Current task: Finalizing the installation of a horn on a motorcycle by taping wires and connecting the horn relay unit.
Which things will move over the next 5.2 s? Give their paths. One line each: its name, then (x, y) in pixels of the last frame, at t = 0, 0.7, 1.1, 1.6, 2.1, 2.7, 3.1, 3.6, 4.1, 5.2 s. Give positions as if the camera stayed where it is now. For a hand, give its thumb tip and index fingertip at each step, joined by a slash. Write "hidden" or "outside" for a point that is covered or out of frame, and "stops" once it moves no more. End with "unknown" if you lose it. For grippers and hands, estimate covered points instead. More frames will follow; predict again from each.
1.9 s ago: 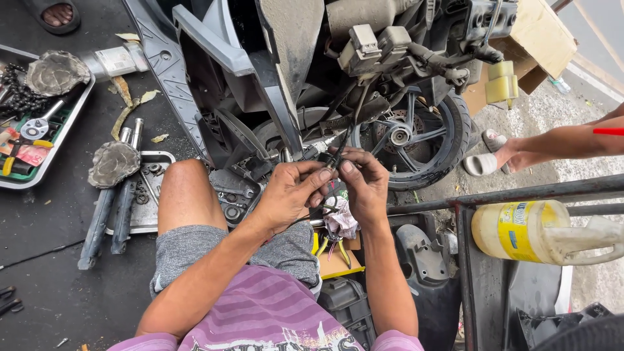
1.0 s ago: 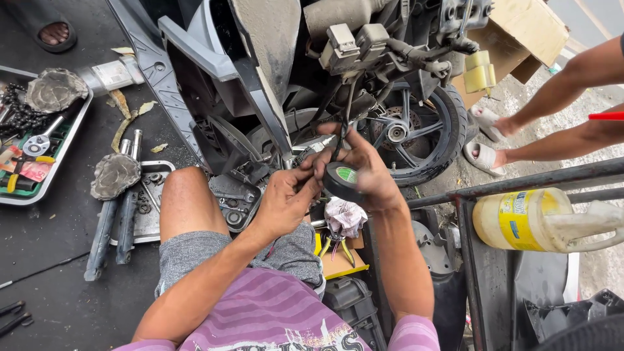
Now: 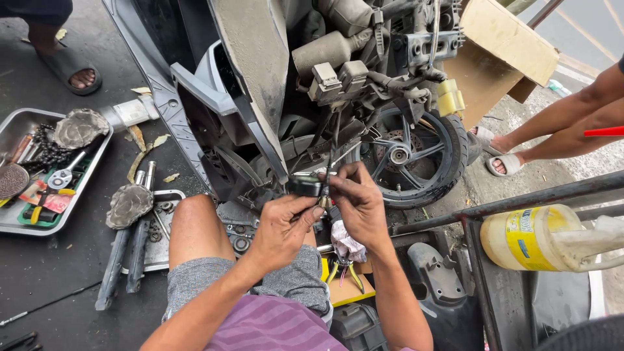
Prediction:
black electrical tape roll: (305, 185) (313, 174) (313, 174) (310, 176) (312, 169) (328, 229) (295, 201) (304, 185) (318, 215) (290, 197)
black wire harness: (326, 190) (333, 188) (331, 192) (331, 197) (335, 185) (331, 189) (316, 188) (318, 191) (319, 189) (310, 198)
blue horn relay with black socket: hidden hidden hidden hidden hidden hidden hidden (299, 256) (295, 256) (285, 254)
left hand: (320, 208)/(327, 208) (326, 199)/(334, 193) (305, 221)/(321, 201) (308, 237)/(321, 213) (343, 196)/(329, 168) (336, 244)/(331, 204) (306, 197)/(304, 197) (312, 205)/(298, 194) (312, 202)/(299, 196) (309, 224)/(319, 227)
right hand: (331, 188)/(321, 176) (338, 189)/(333, 168) (339, 193)/(330, 172) (338, 197)/(332, 177) (334, 193)/(331, 172) (334, 199)/(330, 177) (343, 199)/(342, 180) (321, 188)/(323, 173) (322, 230)/(340, 163) (309, 204)/(303, 198)

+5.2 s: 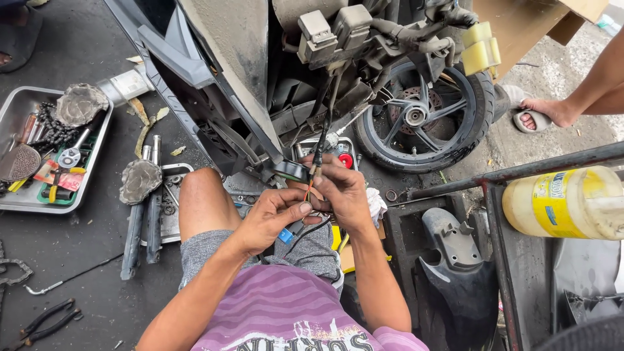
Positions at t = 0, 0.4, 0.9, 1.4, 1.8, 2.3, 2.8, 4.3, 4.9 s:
black electrical tape roll: (293, 172) (340, 197) (337, 184) (298, 203) (316, 185) (340, 207) (301, 193) (333, 208) (296, 198)
blue horn relay with black socket: (290, 232) (285, 232) hidden hidden hidden hidden hidden (296, 218) (295, 220)
left hand: (314, 201)/(324, 203) (317, 208)/(322, 200) (317, 206)/(325, 208) (315, 206)/(324, 189) (315, 210)/(324, 218) (315, 215)/(322, 220) (314, 214)/(324, 214) (326, 218)/(331, 211) (320, 218)/(330, 211)
right hand: (313, 179)/(307, 172) (383, 198)/(324, 144) (325, 182)/(331, 176) (336, 184)/(315, 157) (323, 190)/(320, 174) (392, 192)/(326, 153) (312, 196)/(311, 184) (325, 234)/(320, 156) (313, 199)/(311, 195)

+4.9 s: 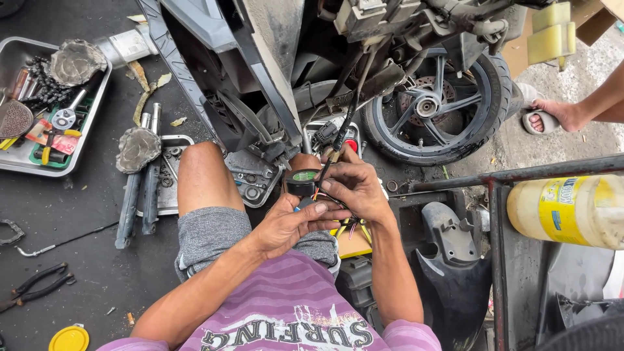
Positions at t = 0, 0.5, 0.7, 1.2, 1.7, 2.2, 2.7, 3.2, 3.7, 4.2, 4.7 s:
black electrical tape roll: (304, 182) (337, 197) (341, 179) (348, 188) (338, 186) (324, 207) (310, 225) (316, 229) (327, 231) (340, 184) (320, 223)
black wire harness: (328, 166) (328, 163) (329, 160) (335, 172) (333, 171) (332, 172) (331, 177) (334, 181) (334, 181) (337, 171) (334, 181)
blue horn relay with black socket: (302, 205) (300, 198) (299, 198) (301, 194) (305, 186) (305, 182) (300, 184) (300, 188) (302, 189) (302, 192) (303, 183)
left hand: (328, 205)/(338, 198) (328, 201)/(332, 200) (328, 200)/(334, 199) (312, 208)/(318, 189) (304, 197)/(326, 184) (316, 196)/(324, 185) (324, 199)/(329, 198) (325, 193)/(329, 199) (333, 194)/(337, 192) (330, 195)/(329, 197) (329, 198)/(325, 200)
right hand: (322, 184)/(320, 180) (334, 226)/(331, 150) (358, 188)/(332, 172) (332, 203)/(334, 176) (342, 182)/(331, 181) (325, 191)/(316, 192) (344, 211)/(320, 201) (311, 223)/(321, 202) (319, 222)/(325, 211) (337, 200)/(321, 182) (332, 272)/(300, 215)

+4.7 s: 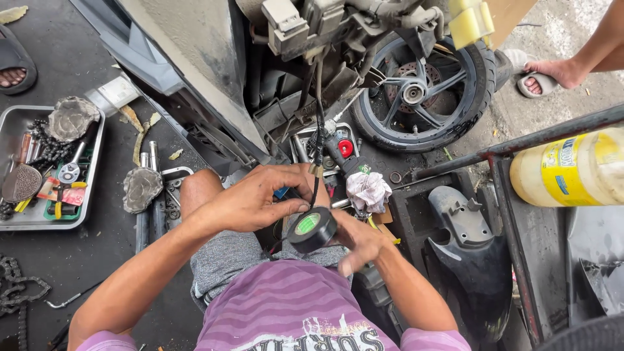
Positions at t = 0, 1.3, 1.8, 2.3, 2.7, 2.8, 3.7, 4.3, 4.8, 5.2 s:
black electrical tape roll: (312, 229) (298, 231) (303, 229) (303, 216) (260, 210) (242, 209) (270, 213) (252, 227) (284, 220) (256, 219)
black wire harness: (316, 185) (310, 191) (311, 183) (297, 183) (278, 189) (276, 188) (281, 198) (281, 198) (282, 205) (277, 208)
blue horn relay with black socket: (284, 193) (280, 192) (286, 182) (271, 180) (259, 176) (259, 176) (267, 176) (265, 178) (267, 180) (269, 176)
left hand: (312, 203)/(308, 206) (282, 208)/(280, 172) (286, 202)/(272, 159) (287, 220)/(284, 207) (263, 226)/(264, 221) (260, 227)/(261, 222) (263, 234)/(269, 228) (265, 238)/(271, 235) (263, 244)/(274, 243) (265, 247)/(278, 252)
right hand: (330, 276)/(291, 225) (334, 223)/(333, 195) (302, 251)/(302, 228) (308, 216)/(305, 200) (278, 211)/(275, 202) (268, 213)/(260, 203) (269, 210)/(274, 204) (290, 206)/(257, 202) (294, 227)/(272, 203) (273, 214)/(267, 211)

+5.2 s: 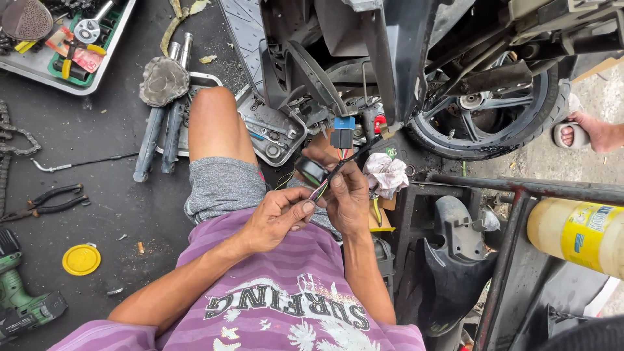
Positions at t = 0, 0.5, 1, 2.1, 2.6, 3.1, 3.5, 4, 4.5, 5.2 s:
black electrical tape roll: (312, 172) (306, 174) (316, 168) (347, 208) (311, 177) (346, 213) (341, 199) (337, 203) (339, 199) (336, 218)
black wire harness: (337, 169) (334, 175) (331, 175) (349, 172) (341, 168) (345, 177) (339, 176) (337, 173) (339, 176) (339, 182)
left hand: (311, 203)/(320, 210) (305, 208)/(320, 206) (294, 226)/(309, 190) (319, 201)/(322, 211) (311, 202)/(318, 210) (314, 203)/(325, 202) (310, 203)/(315, 196) (303, 193)/(310, 187) (313, 195)/(317, 191) (314, 201)/(312, 208)
right hand: (332, 174)/(326, 168) (331, 179)/(323, 166) (325, 181)/(327, 164) (361, 195)/(334, 163) (328, 187)/(319, 172) (354, 215)/(330, 160) (342, 210)/(325, 177) (334, 194)/(327, 174) (344, 198)/(339, 186) (387, 205)/(329, 155)

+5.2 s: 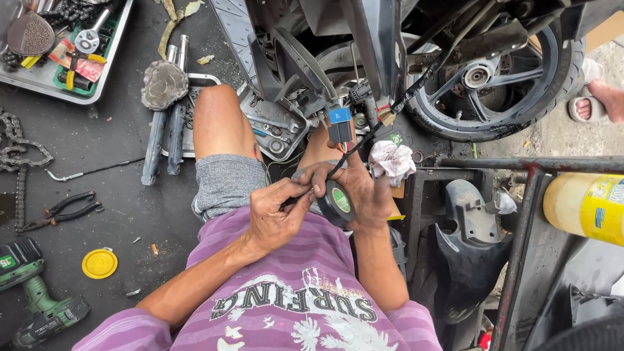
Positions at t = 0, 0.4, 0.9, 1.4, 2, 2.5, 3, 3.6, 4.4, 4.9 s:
black electrical tape roll: (336, 203) (307, 173) (342, 203) (295, 176) (327, 179) (291, 171) (322, 173) (293, 170) (315, 177) (315, 172)
black wire harness: (337, 167) (332, 162) (342, 170) (329, 160) (330, 162) (327, 163) (326, 163) (324, 164) (322, 171) (320, 171)
blue horn relay with black socket: (340, 125) (335, 119) (340, 129) (328, 120) (329, 121) (331, 120) (329, 125) (332, 119) (337, 119) (344, 113)
left hand: (314, 188)/(313, 195) (304, 190)/(308, 197) (314, 196)/(311, 195) (306, 199)/(302, 193) (305, 196)/(302, 186) (302, 198)/(302, 193) (300, 202)/(301, 187) (303, 195)/(309, 194) (304, 203)/(311, 194) (298, 200)/(301, 185)
right hand: (387, 185)/(326, 140) (321, 181)/(318, 172) (391, 182)/(324, 141) (313, 184)/(307, 170) (318, 199)/(319, 174) (313, 180)/(305, 166) (331, 191)/(333, 176) (312, 179)/(307, 163) (316, 182)/(311, 174) (320, 173)/(314, 167)

